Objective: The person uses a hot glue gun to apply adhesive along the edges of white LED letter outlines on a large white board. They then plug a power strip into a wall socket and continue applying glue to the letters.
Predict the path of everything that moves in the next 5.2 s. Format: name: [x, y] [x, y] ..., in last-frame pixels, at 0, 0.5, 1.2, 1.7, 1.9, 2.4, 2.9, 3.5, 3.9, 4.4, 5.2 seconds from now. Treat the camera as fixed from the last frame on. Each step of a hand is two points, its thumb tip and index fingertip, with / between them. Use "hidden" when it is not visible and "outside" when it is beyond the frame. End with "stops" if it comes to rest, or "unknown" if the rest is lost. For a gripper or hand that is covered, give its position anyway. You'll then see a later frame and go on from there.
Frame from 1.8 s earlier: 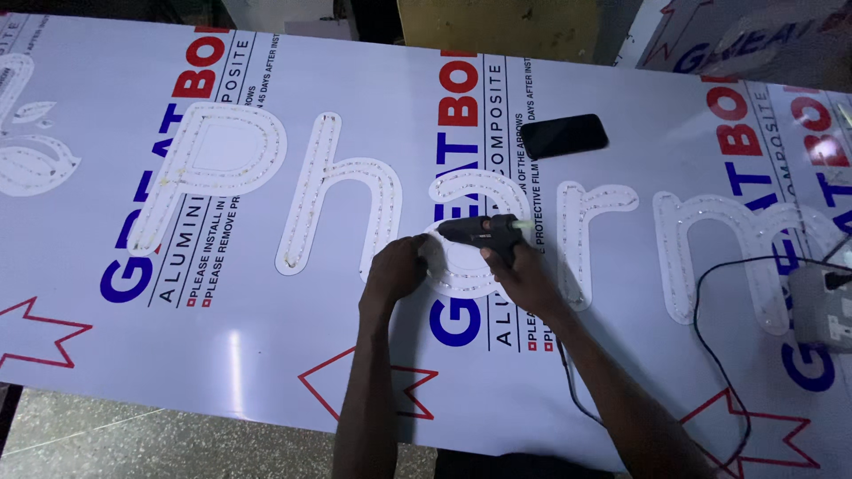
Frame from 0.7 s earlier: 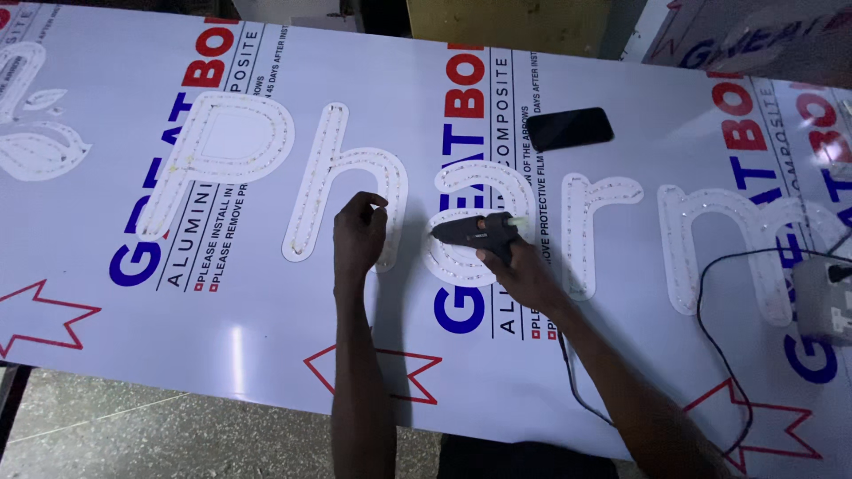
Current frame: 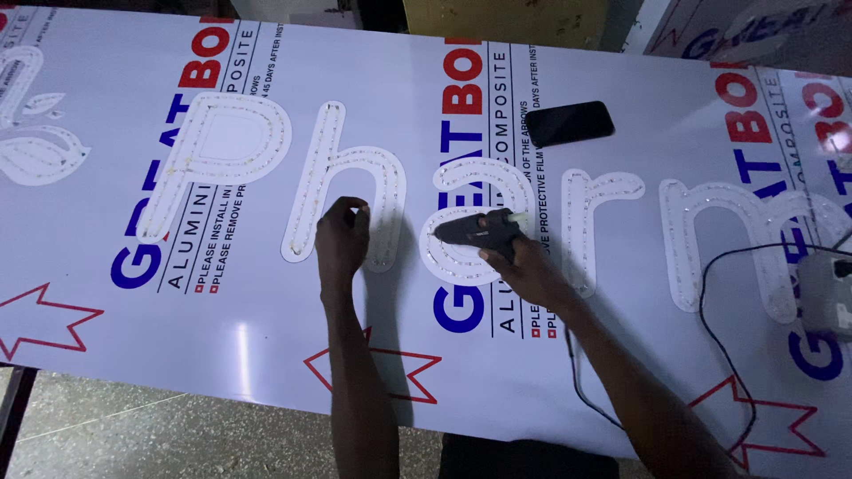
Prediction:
black hot glue gun: [486, 233] [500, 255] [497, 259] [493, 262] [493, 258] [498, 258] [546, 282] [540, 286] [539, 286] [566, 276] [576, 277]
left hand: [363, 213]/[367, 210] [376, 211]/[378, 210] [381, 212]/[383, 211] [404, 235]/[400, 224] [416, 250]/[411, 234] [426, 252]/[419, 237] [419, 234]/[417, 226] [434, 241]/[430, 231] [462, 268]/[462, 247] [440, 251]/[445, 230] [401, 208]/[412, 207]
right hand: [485, 254]/[499, 263] [499, 277]/[504, 285] [497, 279]/[513, 293] [493, 284]/[504, 294] [492, 280]/[504, 290] [502, 284]/[512, 289] [543, 302]/[549, 313] [536, 308]/[544, 322] [538, 306]/[547, 314] [565, 298]/[565, 305] [569, 296]/[579, 304]

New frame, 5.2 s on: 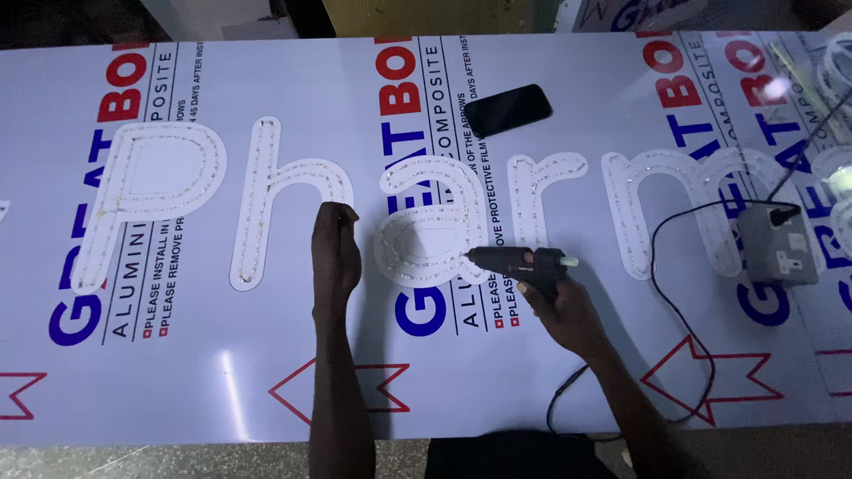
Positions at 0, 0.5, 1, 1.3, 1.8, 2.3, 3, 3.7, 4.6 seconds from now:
black hot glue gun: [526, 265] [545, 262] [534, 284] [529, 286] [531, 269] [550, 273] [542, 273] [529, 257] [532, 246]
left hand: [343, 221]/[353, 218] [342, 217]/[344, 209] [341, 220]/[348, 214] [346, 223]/[356, 216] [348, 219]/[356, 209] [350, 217]/[351, 207] [357, 220]/[361, 205] [352, 217]/[361, 208] [324, 215]/[330, 206]
right hand: [521, 285]/[533, 290] [538, 287]/[542, 282] [534, 309]/[537, 303] [529, 310]/[536, 310] [530, 291]/[539, 300] [544, 297]/[549, 290] [536, 295]/[542, 285] [522, 271]/[529, 266] [526, 267]/[539, 271]

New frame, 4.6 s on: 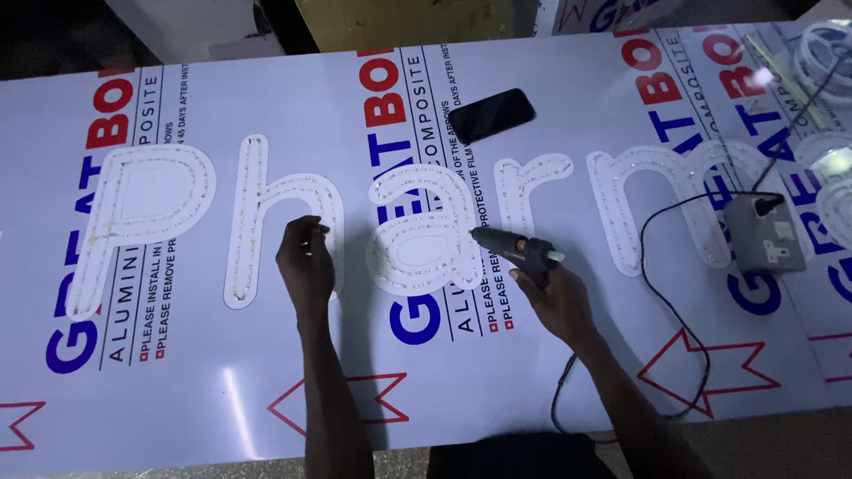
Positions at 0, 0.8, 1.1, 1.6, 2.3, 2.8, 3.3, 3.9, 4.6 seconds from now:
black hot glue gun: [520, 250] [539, 228] [548, 232] [584, 230] [621, 202] [579, 190] [574, 189] [576, 197] [583, 188]
left hand: [313, 231]/[319, 221] [306, 233]/[308, 220] [321, 232]/[325, 221] [337, 233]/[343, 222] [539, 312]/[545, 308] [554, 330]/[556, 333] stops
right hand: [516, 271]/[529, 274] [530, 247]/[529, 243] [541, 250]/[532, 245] [588, 249]/[577, 234] [608, 208]/[594, 217] [568, 208]/[572, 200] [563, 205]/[571, 200] [568, 212]/[578, 191] [573, 204]/[580, 197]

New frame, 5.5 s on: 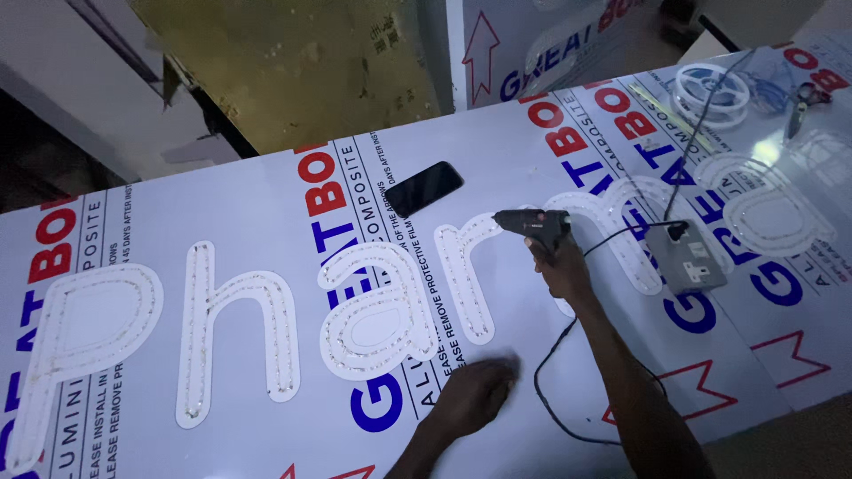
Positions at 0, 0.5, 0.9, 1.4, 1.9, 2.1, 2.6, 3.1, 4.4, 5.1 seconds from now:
black hot glue gun: [538, 225] [544, 233] [544, 232] [546, 235] [543, 228] [531, 229] [489, 241] [488, 238] [495, 233] [514, 267]
right hand: [526, 241]/[538, 233] [534, 247]/[544, 231] [535, 248]/[546, 233] [536, 250]/[545, 229] [533, 244]/[545, 230] [523, 246]/[536, 223] [485, 255]/[489, 237] [481, 254]/[486, 242] [487, 249]/[498, 243] [511, 287]/[508, 287]

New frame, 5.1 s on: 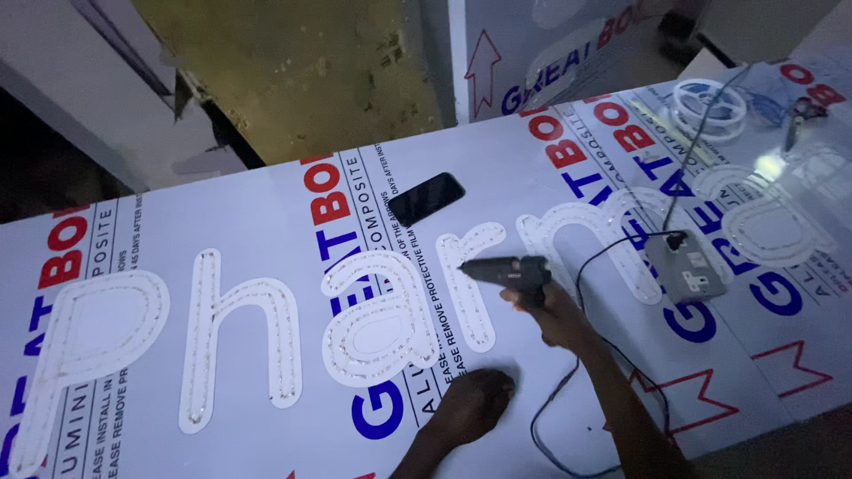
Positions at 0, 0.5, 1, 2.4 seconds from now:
black hot glue gun: [514, 274] [513, 303] [513, 302] [550, 356]
right hand: [511, 294]/[508, 294] [506, 325]/[517, 307] [508, 323]/[515, 293] [541, 376]/[551, 373]

